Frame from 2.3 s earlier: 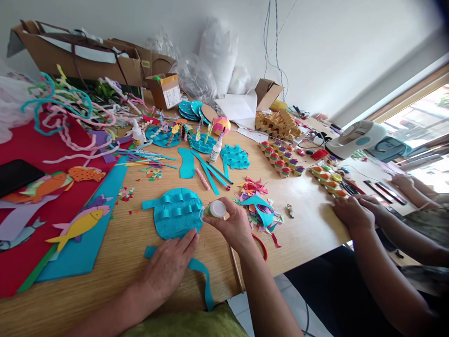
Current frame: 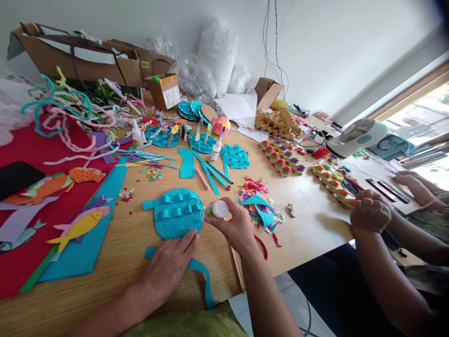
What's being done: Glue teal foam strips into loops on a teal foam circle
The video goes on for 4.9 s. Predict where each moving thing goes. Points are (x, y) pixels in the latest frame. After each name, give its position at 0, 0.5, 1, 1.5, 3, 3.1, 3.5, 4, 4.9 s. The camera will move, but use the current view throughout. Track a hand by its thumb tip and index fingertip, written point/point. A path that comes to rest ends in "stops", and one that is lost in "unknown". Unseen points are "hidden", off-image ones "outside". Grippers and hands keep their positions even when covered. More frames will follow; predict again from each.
glue bottle with yellow label: (218, 211) (236, 201) (232, 203) (209, 215) (240, 169) stops
long teal foam strip: (194, 265) (194, 265) (194, 265) (187, 280) hidden (167, 255) (176, 263) (168, 272) (184, 249)
left hand: (176, 250)/(197, 238) (175, 253)/(200, 238) (172, 250)/(202, 241) (185, 259)/(205, 241) unknown
right hand: (207, 215)/(213, 213) (239, 202)/(242, 197) (246, 200)/(245, 194) (229, 215)/(224, 211) (244, 168)/(244, 164) (247, 171)/(244, 166) (166, 295)/(177, 262) (193, 275)/(194, 259) (194, 270)/(192, 250)

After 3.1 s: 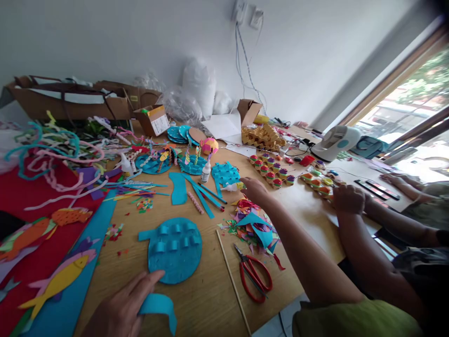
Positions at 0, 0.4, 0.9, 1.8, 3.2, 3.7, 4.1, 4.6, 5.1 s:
long teal foam strip: (158, 304) (166, 318) (159, 331) (176, 295) (186, 261) (187, 259) (188, 257) (185, 257) (182, 257)
left hand: (126, 313)/(165, 277) (149, 310)/(172, 289) outside/(143, 332) (156, 315)/(161, 303) (120, 296)/(147, 278) (127, 292)/(150, 271) stops
right hand: (238, 191)/(235, 186) outside/(167, 317) (187, 331)/(187, 307) (187, 325)/(184, 296) (187, 269)/(177, 269) (188, 266)/(177, 265) (189, 263)/(176, 264) (184, 266)/(169, 267) (180, 266)/(164, 266)

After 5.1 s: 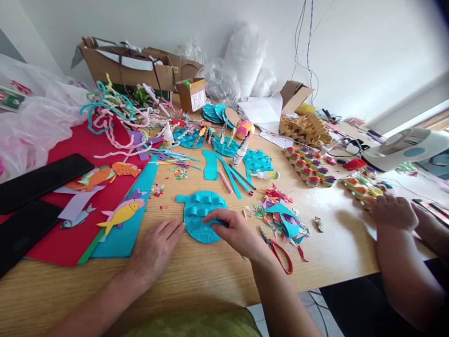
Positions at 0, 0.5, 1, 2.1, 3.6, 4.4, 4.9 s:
long teal foam strip: (215, 223) (216, 223) (216, 224) (208, 227) (205, 226) stops
left hand: (170, 235)/(186, 226) (172, 234)/(187, 227) (183, 232)/(192, 226) (192, 224)/(202, 224) (192, 229)/(204, 226) (194, 229)/(202, 228) (195, 229)/(201, 229)

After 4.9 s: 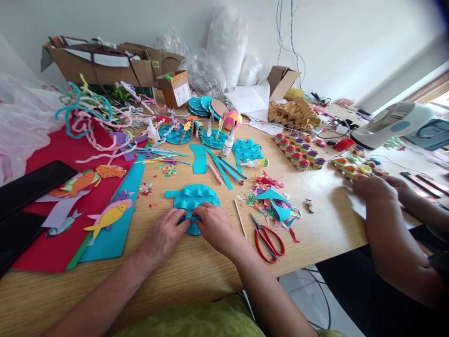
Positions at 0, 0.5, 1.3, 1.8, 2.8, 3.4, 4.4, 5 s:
long teal foam strip: (193, 220) (197, 221) (207, 217) (208, 217) (207, 219) (205, 219) (210, 217) (216, 216)
left hand: (185, 223)/(192, 223) (184, 225)/(191, 223) (198, 220)/(203, 217) (199, 218)/(203, 219) (204, 221)/(206, 222) (202, 220)/(205, 222) (199, 222)/(204, 222) (211, 217)/(214, 218)
right hand: (197, 220)/(191, 218) (204, 221)/(196, 215) (206, 219)/(200, 211) (209, 217)/(203, 212) (209, 218)/(205, 217) (208, 218)/(206, 216) (219, 218)/(214, 212) (217, 221)/(215, 215)

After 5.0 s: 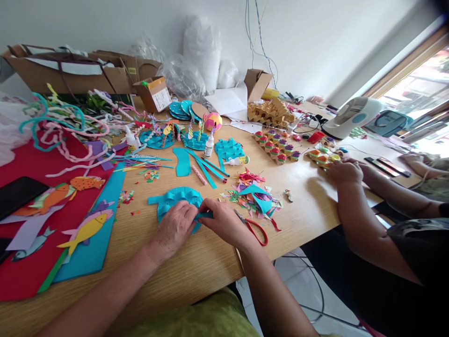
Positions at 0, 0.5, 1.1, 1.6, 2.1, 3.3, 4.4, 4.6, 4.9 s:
long teal foam strip: (199, 215) (203, 215) (204, 215) (203, 215) (203, 215) (203, 215) (184, 219) stops
left hand: (194, 217)/(197, 218) (197, 217)/(199, 218) (199, 219)/(199, 221) (199, 220)/(200, 221) (198, 221)/(203, 219) (199, 221)/(204, 220) (174, 250)/(187, 243) stops
right hand: (200, 220)/(198, 215) (209, 215)/(203, 215) (207, 214)/(203, 213) (206, 215)/(203, 214) (207, 215)/(204, 214) (207, 215)/(204, 214) (206, 225)/(200, 226) (206, 224)/(198, 223) (205, 225)/(197, 222)

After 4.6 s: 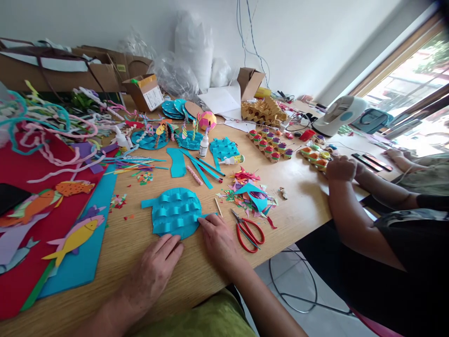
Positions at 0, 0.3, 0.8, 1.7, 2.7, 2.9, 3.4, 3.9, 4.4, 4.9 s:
thin wooden stick: (219, 208) (219, 208) (219, 208) (224, 227) (208, 239) (208, 239) (240, 222) (233, 261) (247, 263) (227, 243)
left hand: (170, 254)/(183, 246) (170, 253)/(183, 245) (165, 259)/(179, 251) (163, 261)/(180, 253) (171, 255)/(188, 248) (171, 254)/(188, 247) (202, 270)/(211, 253) (204, 253)/(207, 263) (181, 256)/(194, 248) (179, 252)/(194, 243)
right hand: (203, 225)/(195, 225) (202, 227)/(194, 224) (193, 239)/(186, 226) (233, 235)/(229, 236) (218, 255)/(209, 241) (217, 253)/(208, 239) (235, 229)/(235, 225) (238, 253)/(231, 254) (234, 247)/(220, 237) (218, 232)/(207, 221)

